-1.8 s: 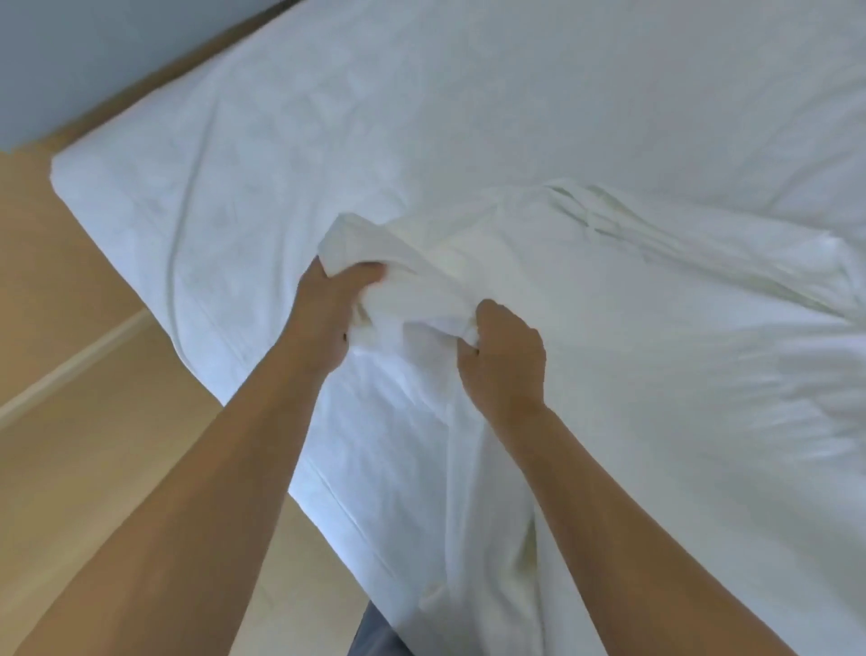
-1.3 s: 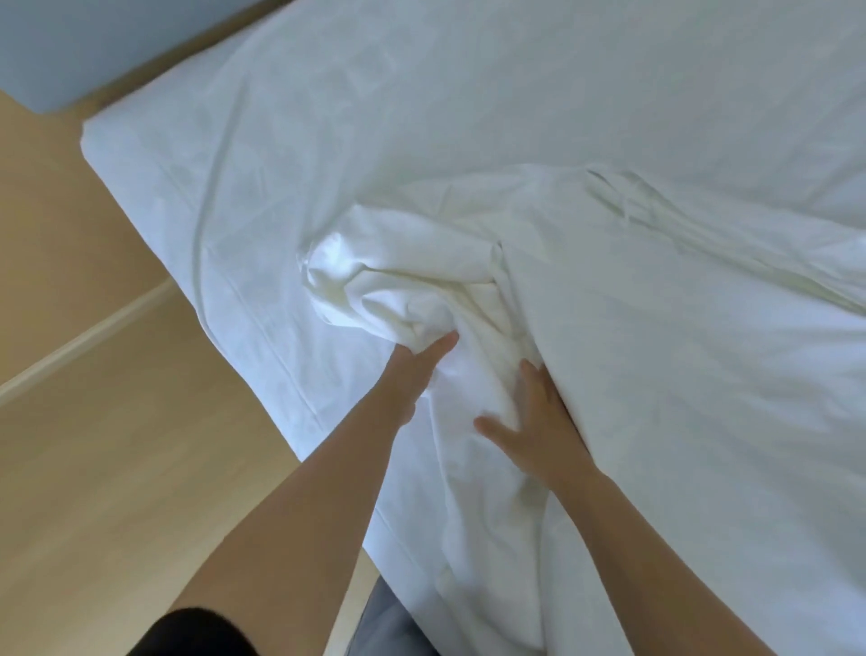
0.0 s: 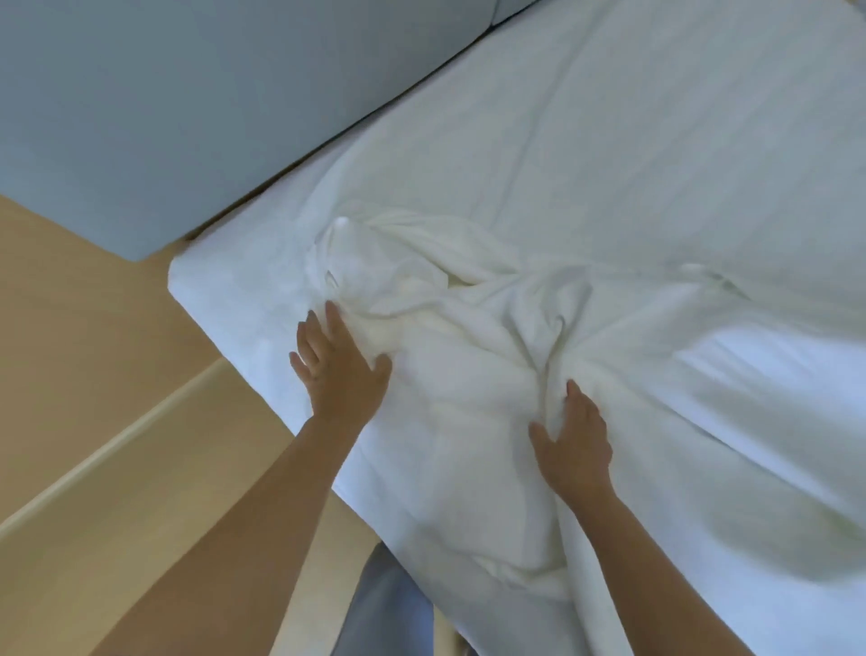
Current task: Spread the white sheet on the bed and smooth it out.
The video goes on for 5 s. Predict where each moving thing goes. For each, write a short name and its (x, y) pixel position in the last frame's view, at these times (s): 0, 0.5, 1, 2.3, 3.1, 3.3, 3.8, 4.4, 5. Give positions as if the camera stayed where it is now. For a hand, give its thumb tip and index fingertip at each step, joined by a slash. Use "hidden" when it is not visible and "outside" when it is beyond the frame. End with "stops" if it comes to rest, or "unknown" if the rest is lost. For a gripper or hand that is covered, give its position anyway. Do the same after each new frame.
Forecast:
white sheet: (595, 392) (607, 433) (703, 474) outside (674, 118) (624, 207) (656, 241) (679, 278) (566, 235)
left hand: (385, 354)/(322, 306) (679, 612)/(668, 533) (841, 640)/(754, 530) outside (614, 132)/(603, 100) (610, 154)/(597, 126) (754, 355)/(743, 322) (763, 330)/(702, 305) (431, 280)/(431, 290)
right hand: (532, 422)/(572, 381) (716, 642)/(778, 642) outside outside (620, 130)/(645, 107) (637, 158)/(659, 133) (783, 349)/(830, 331) (622, 385)/(605, 353) (543, 281)/(557, 248)

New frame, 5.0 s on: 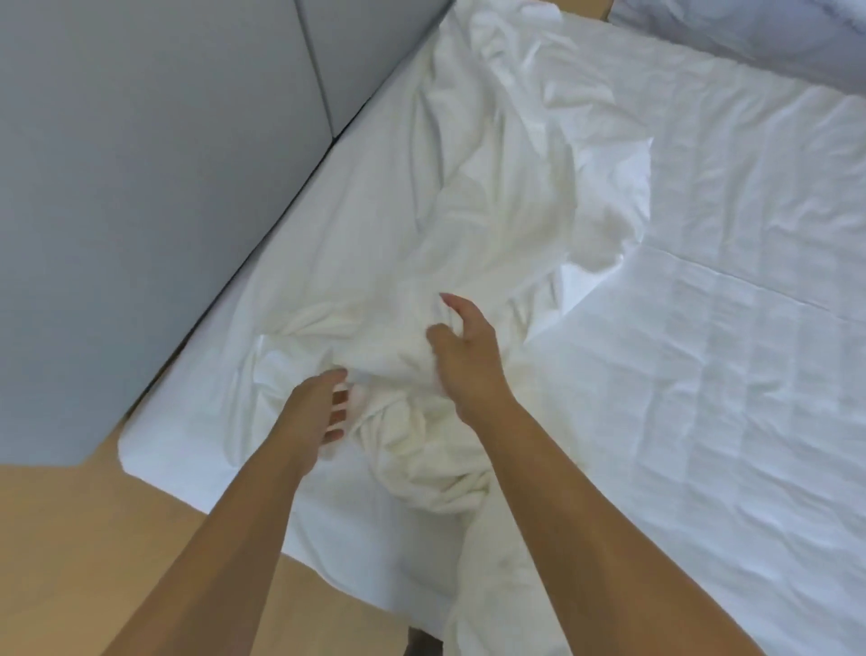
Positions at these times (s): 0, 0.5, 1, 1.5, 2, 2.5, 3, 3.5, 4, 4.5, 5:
white sheet: (447, 277) (414, 292) (397, 307) (365, 294) (381, 326) (405, 311) (417, 348) (445, 385) (499, 391) (523, 396) (539, 393)
left hand: (344, 366)/(351, 373) (347, 393)/(336, 391) (227, 371)/(215, 379) (135, 367)/(63, 328) (364, 438)/(362, 419) (373, 333)/(367, 323) (528, 465)/(485, 508) (549, 577)/(536, 612) (595, 441)/(557, 458) (686, 618)/(743, 613) (620, 476)/(625, 487)
right hand: (431, 328)/(431, 296) (395, 404)/(431, 361) (369, 422)/(383, 428) (231, 399)/(228, 365) (445, 402)/(482, 402) (518, 393)/(511, 420) (491, 497)/(473, 502) (474, 464)/(474, 489) (686, 571)/(670, 580) (633, 496)/(635, 489) (776, 621)/(794, 623)

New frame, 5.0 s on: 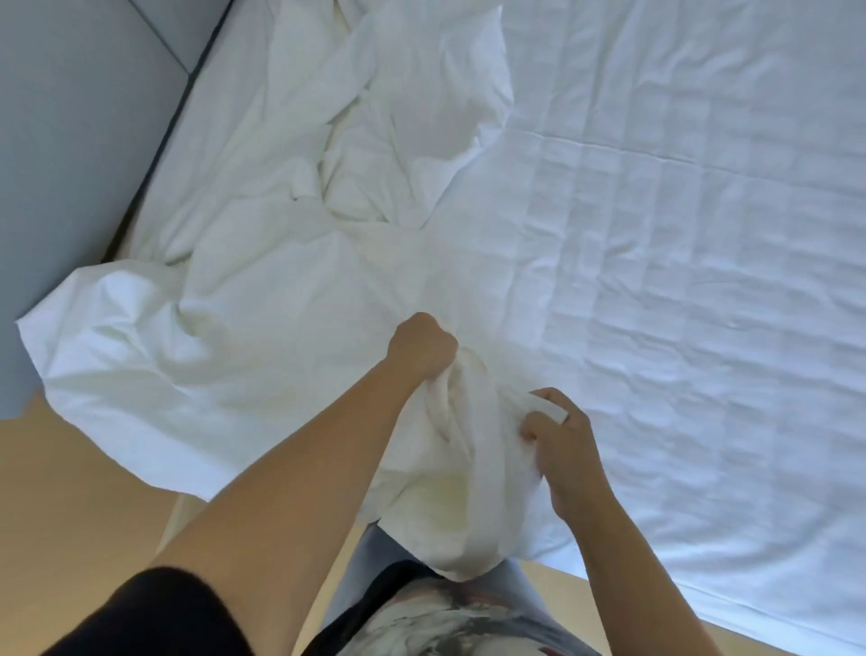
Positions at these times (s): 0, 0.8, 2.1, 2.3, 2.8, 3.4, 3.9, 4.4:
white sheet: (325, 277) (318, 291) (299, 254) (305, 246) (441, 210) (803, 239) outside outside
left hand: (439, 343)/(441, 350) (365, 418)/(399, 391) (462, 214)/(438, 225) (428, 183)/(436, 182) (755, 171)/(755, 143) outside outside outside
right hand: (518, 425)/(521, 421) (432, 349)/(439, 355) (437, 269)/(412, 255) (495, 203)/(490, 219) (774, 43)/(792, 7) outside outside outside

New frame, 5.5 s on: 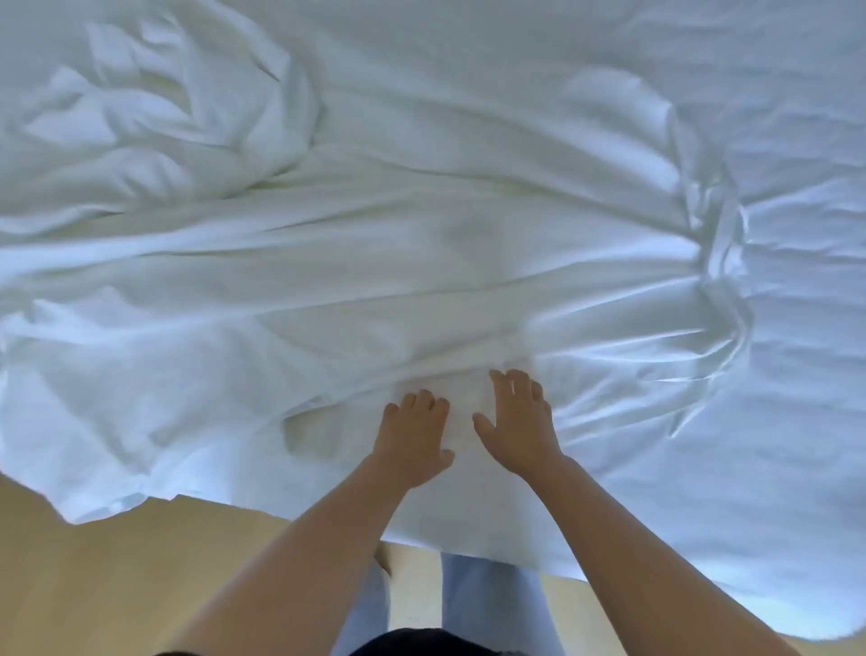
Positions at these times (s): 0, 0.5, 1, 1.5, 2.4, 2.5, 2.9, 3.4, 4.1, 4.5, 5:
white sheet: (352, 271) (283, 313) (383, 331) (364, 297) (383, 266) (383, 266) (377, 252) (400, 232) (420, 259) (448, 242) (428, 250)
left hand: (454, 444)/(442, 400) (292, 447)/(303, 439) (622, 524)/(610, 506) (453, 474)/(445, 430) (107, 405)/(115, 394) (68, 401)/(52, 382) (36, 381)/(16, 408) (78, 371)/(48, 398) (463, 346)/(458, 332) (305, 371)/(284, 365) (251, 365)/(237, 380)
right hand: (474, 408)/(494, 365) (344, 443)/(341, 433) (662, 497)/(660, 497) (538, 440)/(557, 451) (135, 398)/(139, 365) (89, 401)/(95, 367) (54, 348)/(65, 340) (126, 279)/(138, 275) (480, 256)/(472, 235) (328, 306)/(329, 293) (257, 370)/(267, 347)

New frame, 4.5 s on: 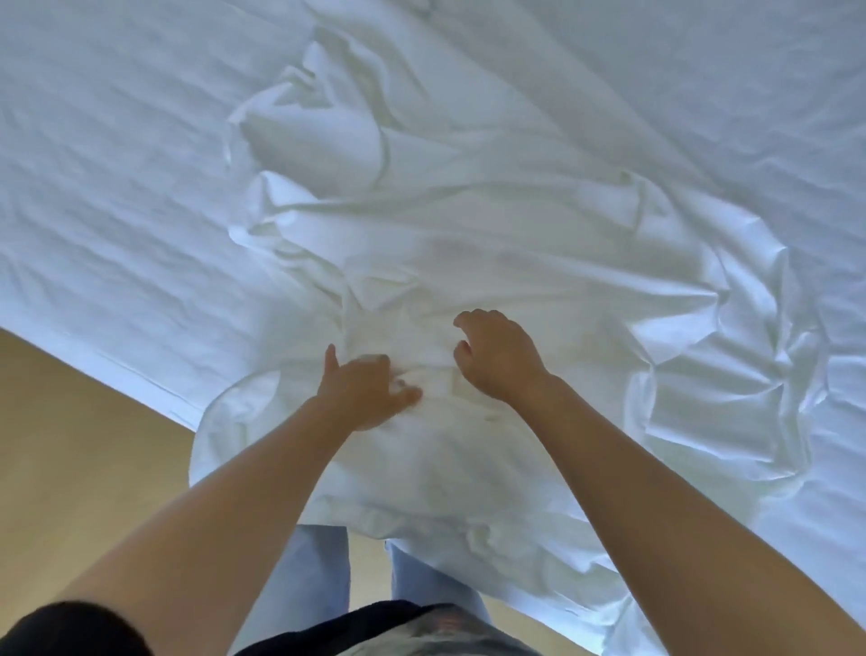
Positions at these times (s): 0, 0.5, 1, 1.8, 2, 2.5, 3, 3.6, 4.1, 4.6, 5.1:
white sheet: (528, 291) (506, 291) (510, 267) (514, 302) (514, 294) (530, 313) (472, 266) (364, 238) (348, 181) (169, 192) (47, 129)
left hand: (414, 383)/(384, 368) (355, 358)/(328, 365) (411, 348)/(388, 336) (382, 434)/(368, 424) (381, 419)/(372, 424) (387, 355)/(392, 365) (83, 215)/(128, 204) outside outside outside outside
right hand: (463, 335)/(459, 321) (366, 367)/(375, 347) (414, 267)/(402, 280) (579, 351)/(597, 338) (453, 390)/(448, 353) (403, 382)/(416, 368) (81, 184)/(90, 202) outside outside outside outside

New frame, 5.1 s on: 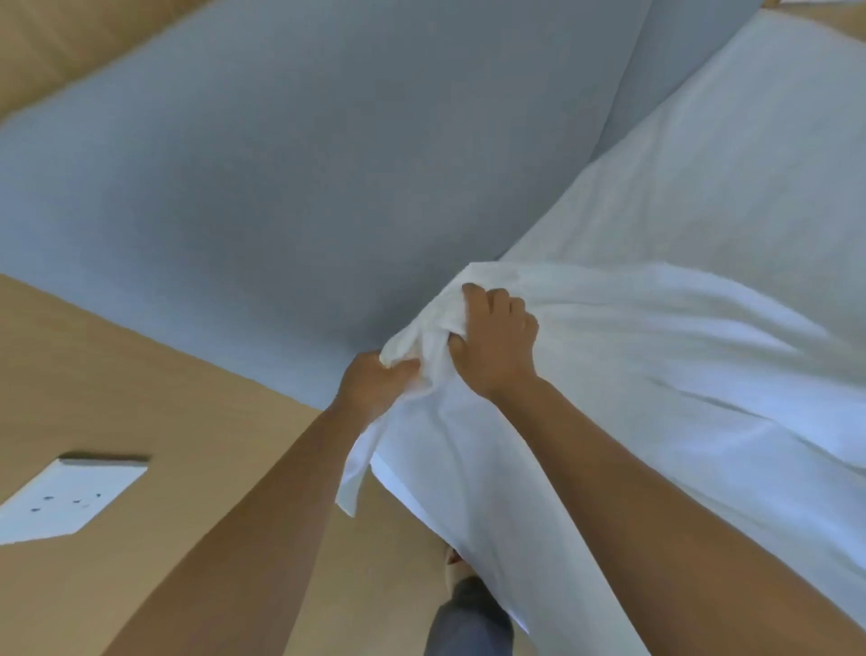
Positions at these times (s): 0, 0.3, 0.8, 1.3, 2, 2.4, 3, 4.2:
white sheet: (636, 419) (618, 454) (631, 450) (790, 446) stops
left hand: (411, 356)/(405, 365) (409, 362)/(407, 359) (418, 395)/(409, 381) (505, 424)/(506, 395) outside unknown
right hand: (456, 328)/(471, 285) (452, 446)/(486, 382) (572, 402)/(561, 400) (558, 466)/(563, 430) unknown

